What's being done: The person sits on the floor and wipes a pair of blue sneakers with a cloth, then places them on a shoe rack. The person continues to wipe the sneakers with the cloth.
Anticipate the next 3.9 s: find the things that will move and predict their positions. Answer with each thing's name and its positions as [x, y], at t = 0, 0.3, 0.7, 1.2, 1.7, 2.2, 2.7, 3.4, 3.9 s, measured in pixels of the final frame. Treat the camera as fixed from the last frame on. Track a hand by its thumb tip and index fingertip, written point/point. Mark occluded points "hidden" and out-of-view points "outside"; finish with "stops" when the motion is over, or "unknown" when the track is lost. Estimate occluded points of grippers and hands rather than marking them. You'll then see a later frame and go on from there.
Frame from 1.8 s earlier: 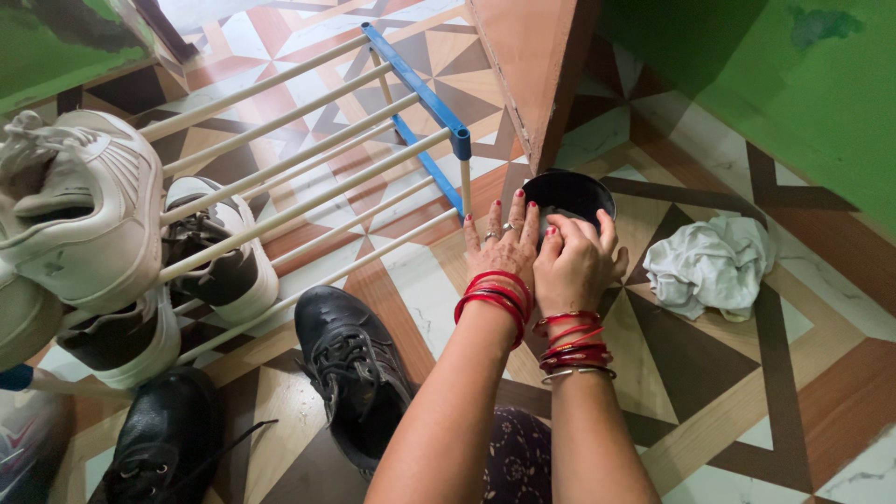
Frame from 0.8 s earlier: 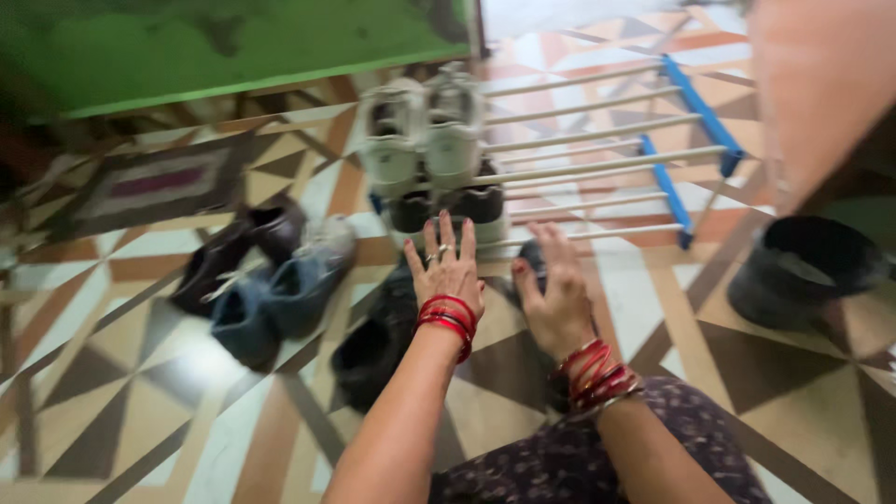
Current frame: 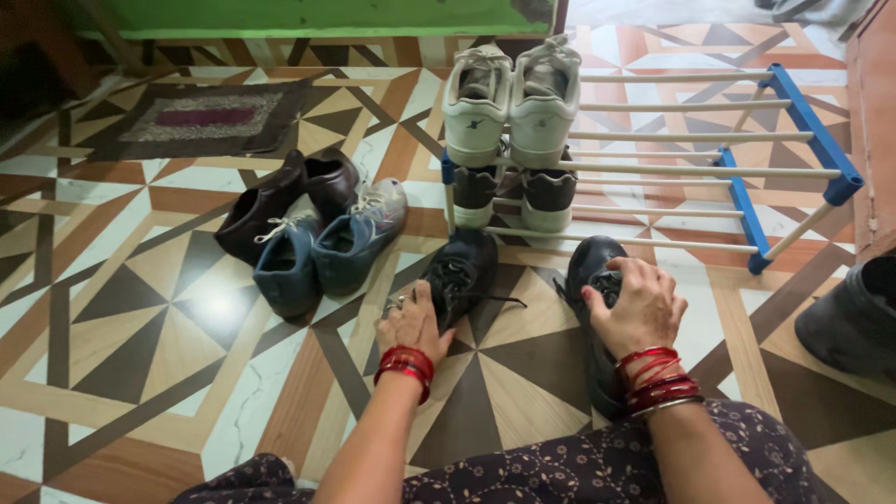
black lace-up shoe: [451, 284] [450, 290] [477, 291] [556, 281] [610, 267] [614, 269] [623, 238] [619, 208] [617, 212]
black lace-up shoe: [599, 315] [608, 320] [602, 304] [652, 293] [694, 281] [688, 283] [704, 242] [681, 204] [680, 223]
left hand: [453, 331]/[421, 285] [454, 329]/[442, 313] [482, 334]/[470, 324] [569, 320]/[558, 312] [641, 305]/[627, 297] [623, 363]/[621, 306] [649, 299]/[635, 285] [624, 282]/[637, 242] [558, 272]/[522, 211]
right hand: [589, 293]/[615, 267] [601, 295]/[624, 307] [582, 325]/[602, 298] [649, 301]/[651, 282] [671, 292]/[684, 268] [668, 349]/[669, 328] [702, 303]/[693, 270] [669, 247]/[669, 220] [579, 250]/[577, 217]

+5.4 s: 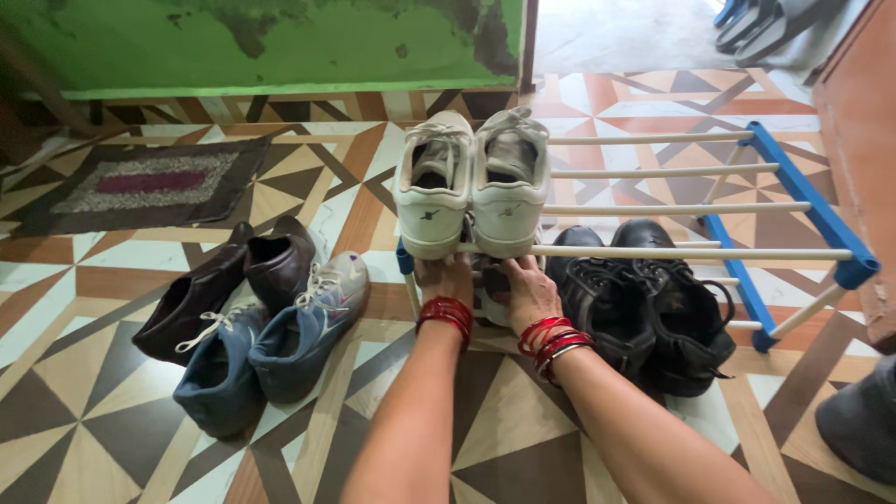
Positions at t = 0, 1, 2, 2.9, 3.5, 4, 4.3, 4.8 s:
black lace-up shoe: [599, 301] [611, 294] [587, 259] [587, 257] [587, 250] stops
black lace-up shoe: [672, 305] [679, 294] [666, 259] [652, 255] [653, 251] stops
left hand: [464, 259]/[456, 251] [667, 388]/[628, 299] [622, 312]/[566, 268] [620, 325]/[561, 262] [630, 309]/[550, 268] [628, 312]/[547, 267] [618, 318]/[549, 270] [614, 314]/[549, 271]
right hand: [498, 295]/[498, 258] [660, 374]/[716, 318] [667, 308]/[711, 278] [636, 322]/[715, 266] [632, 316]/[692, 269] [630, 316]/[696, 273] [639, 322]/[698, 273] [637, 314]/[687, 269]

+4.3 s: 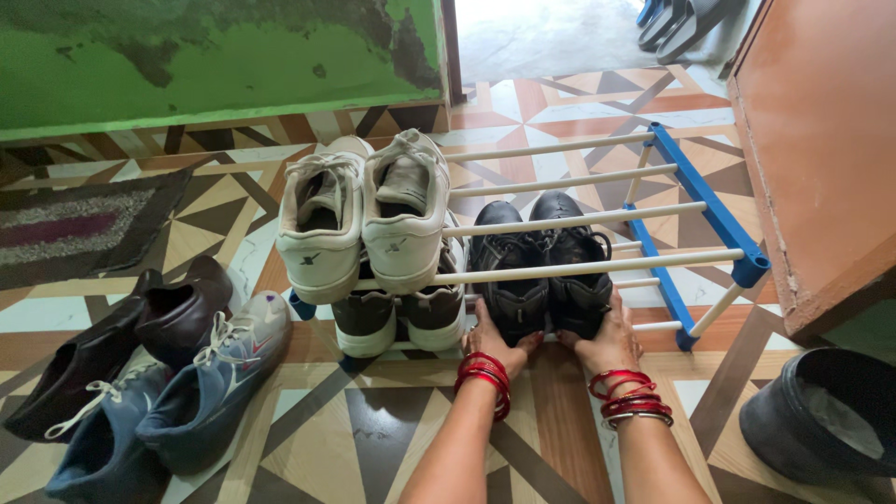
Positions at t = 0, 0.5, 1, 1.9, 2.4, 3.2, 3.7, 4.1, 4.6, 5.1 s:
left hand: [540, 336]/[471, 293] [536, 331]/[471, 294] [536, 329]/[470, 292] [530, 342]/[466, 289] [524, 347]/[470, 292] [551, 320]/[476, 257] [545, 312]/[501, 274] [546, 314]/[500, 286] [545, 316]/[492, 280] [545, 321]/[481, 275]
right hand: [562, 336]/[612, 280] [559, 328]/[601, 278] [555, 326]/[605, 274] [509, 321]/[518, 280] [516, 312]/[517, 292] [564, 307]/[614, 264] [551, 314]/[608, 267] [556, 311]/[606, 272] [552, 315]/[606, 270] [556, 312]/[616, 265]

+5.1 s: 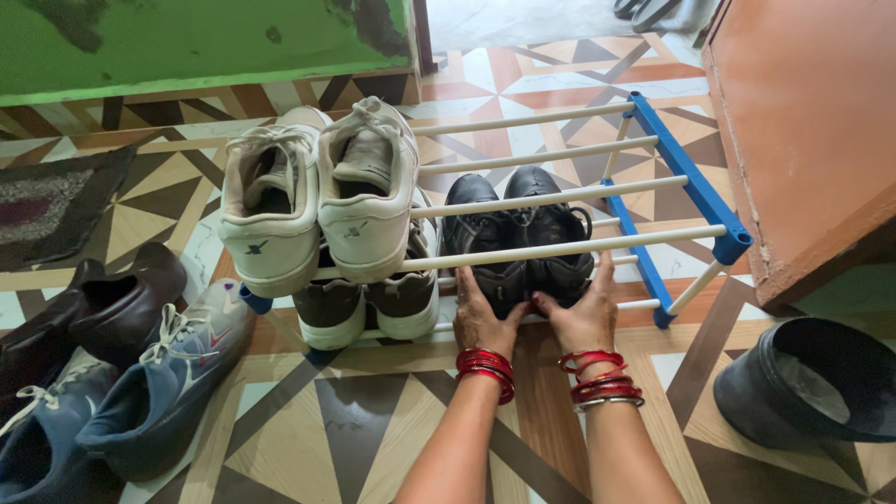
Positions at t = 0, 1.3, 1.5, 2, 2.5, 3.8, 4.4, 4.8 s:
left hand: [527, 305]/[459, 259] [522, 314]/[481, 263] [510, 325]/[475, 262] [349, 376]/[296, 303] [277, 459]/[204, 380] [846, 468]/[794, 335] [813, 410]/[780, 298] [805, 406]/[770, 297]
right hand: [538, 296]/[600, 246] [546, 297]/[603, 247] [569, 291]/[603, 259] [482, 338]/[507, 264] [375, 413]/[372, 323] [749, 347]/[744, 342] [738, 362]/[735, 375] [736, 356]/[732, 364]

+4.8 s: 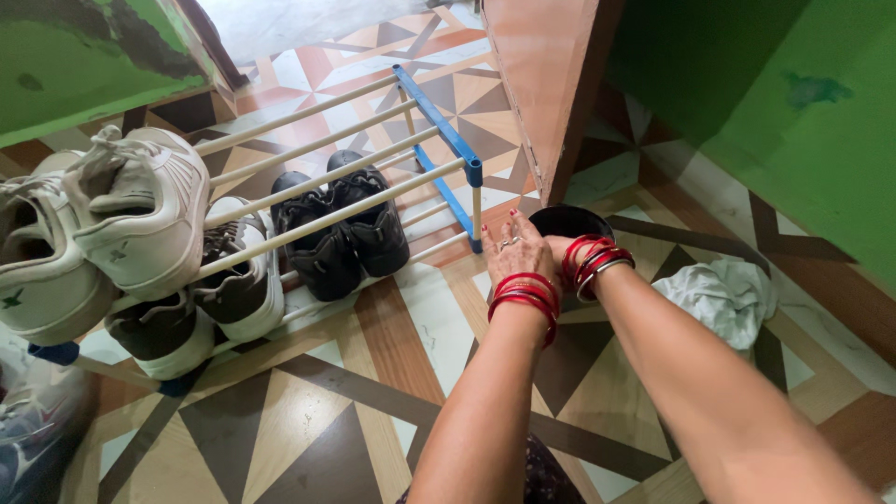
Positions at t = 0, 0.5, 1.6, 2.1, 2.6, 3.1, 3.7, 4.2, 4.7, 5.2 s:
small black plastic bucket: [570, 239] [570, 239] [570, 239] [566, 244] [521, 257] stops
small grey wet cloth: hidden hidden [545, 223] [532, 231] [518, 239] [503, 249] [502, 237] stops
left hand: [553, 284]/[510, 208] [556, 283]/[504, 209] [564, 287]/[498, 211] [550, 283]/[496, 209] [542, 303]/[480, 229] stops
right hand: [523, 263]/[525, 271] [526, 262]/[533, 267] [538, 225]/[541, 230] [519, 253]/[527, 246] [482, 262]/[492, 254] [483, 259]/[490, 242] [487, 238]/[497, 241] [487, 230]/[492, 239] [492, 235]/[493, 236] [484, 237]/[493, 241]

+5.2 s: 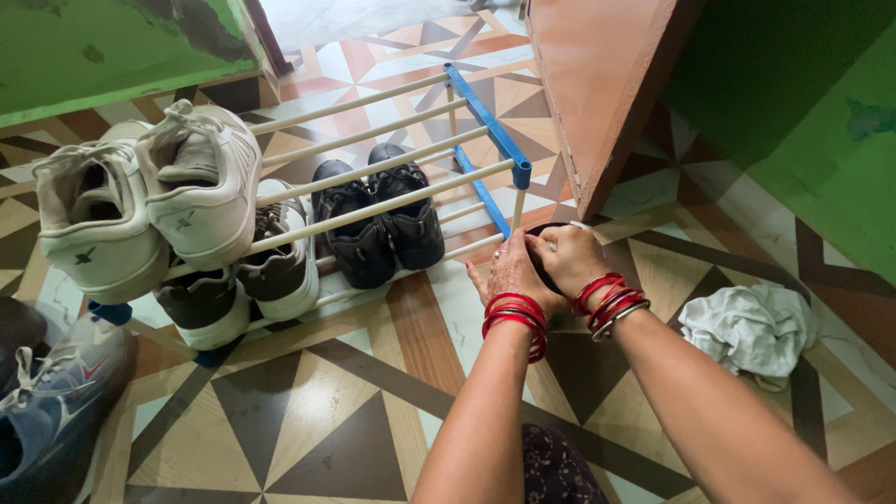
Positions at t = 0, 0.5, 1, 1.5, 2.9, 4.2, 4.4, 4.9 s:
small grey wet cloth: [547, 238] [550, 237] [550, 237] hidden hidden [100, 429] [69, 468] [31, 452]
left hand: [581, 308]/[523, 232] [583, 306]/[526, 231] [577, 301]/[526, 231] [572, 298]/[526, 230] [570, 300]/[525, 231] [85, 447]/[83, 432] [21, 496]/[36, 485] outside
right hand: [528, 238]/[536, 243] [530, 231]/[539, 248] [535, 231]/[540, 248] [535, 238]/[532, 237] [536, 232]/[542, 246] [108, 453]/[63, 420] [85, 474]/[89, 434] [17, 457]/outside

